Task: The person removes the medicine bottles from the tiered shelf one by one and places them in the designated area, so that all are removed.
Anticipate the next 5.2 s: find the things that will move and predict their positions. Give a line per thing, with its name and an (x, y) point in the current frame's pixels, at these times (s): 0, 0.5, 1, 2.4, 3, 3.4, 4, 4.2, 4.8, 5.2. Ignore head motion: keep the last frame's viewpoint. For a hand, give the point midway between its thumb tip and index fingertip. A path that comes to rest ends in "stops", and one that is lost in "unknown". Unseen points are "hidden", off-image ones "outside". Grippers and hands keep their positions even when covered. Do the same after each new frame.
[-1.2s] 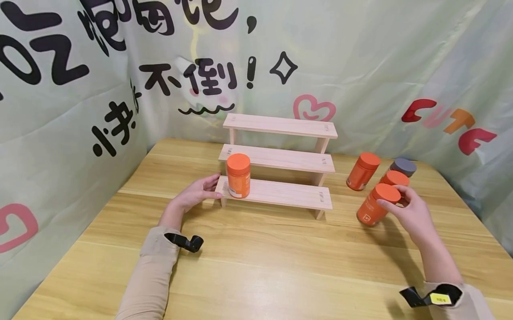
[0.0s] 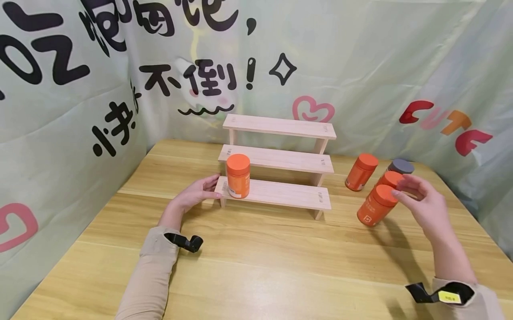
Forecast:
orange medicine bottle with white label patch: (238, 176) (238, 176) (238, 176) (238, 176) (237, 176) (238, 176) (251, 179) (261, 181) (303, 180) (334, 176)
right hand: (402, 184) (384, 170) (340, 164) (255, 165) (242, 169) (241, 169) (255, 172) (266, 173) (309, 171) (344, 166)

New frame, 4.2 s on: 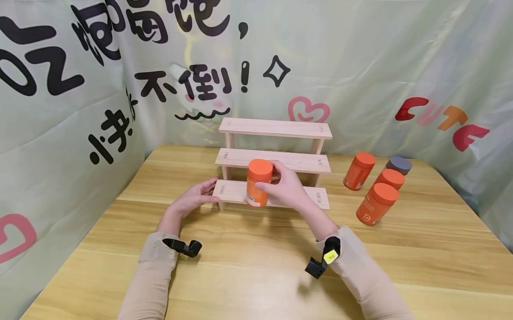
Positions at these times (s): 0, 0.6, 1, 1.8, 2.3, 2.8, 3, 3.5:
orange medicine bottle with white label patch: (259, 183) (300, 181) (331, 176) (405, 170) (435, 183) (433, 199) (429, 203) hidden
right hand: (262, 175) (306, 171) (340, 166) (420, 162) (451, 175) (448, 193) (441, 198) unknown

